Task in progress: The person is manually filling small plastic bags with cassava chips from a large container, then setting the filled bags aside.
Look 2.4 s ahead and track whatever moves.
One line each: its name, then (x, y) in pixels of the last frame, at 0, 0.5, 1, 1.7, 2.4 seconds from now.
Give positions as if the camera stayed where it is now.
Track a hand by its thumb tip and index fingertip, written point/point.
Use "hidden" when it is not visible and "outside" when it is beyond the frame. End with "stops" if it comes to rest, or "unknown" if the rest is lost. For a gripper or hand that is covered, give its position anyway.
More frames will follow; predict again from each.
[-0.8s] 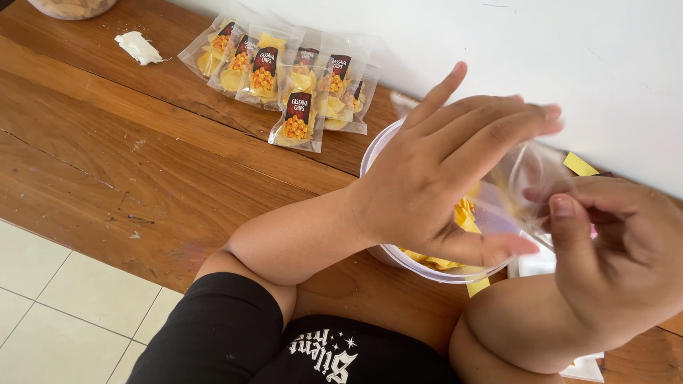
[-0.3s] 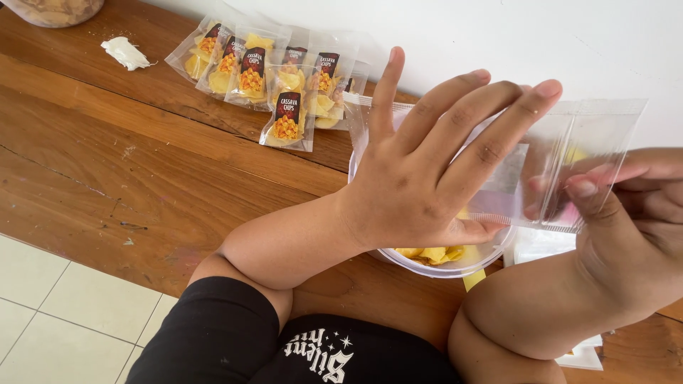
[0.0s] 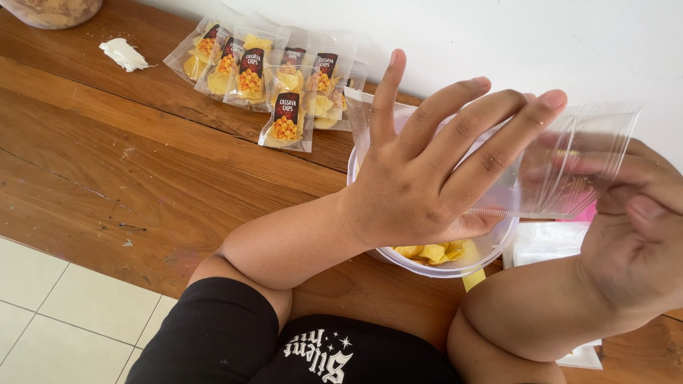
empty clear plastic zip bag: (507, 158) (512, 171) (507, 173) (505, 163) (503, 166)
left hand: (524, 188)/(548, 101) (527, 239)/(558, 115) (557, 219)/(563, 115) (518, 199)/(569, 121) (541, 174)/(582, 142)
right hand: (641, 196)/(569, 164) (648, 281)/(500, 199) (503, 269)/(485, 224) (631, 264)/(616, 193) (582, 266)/(544, 185)

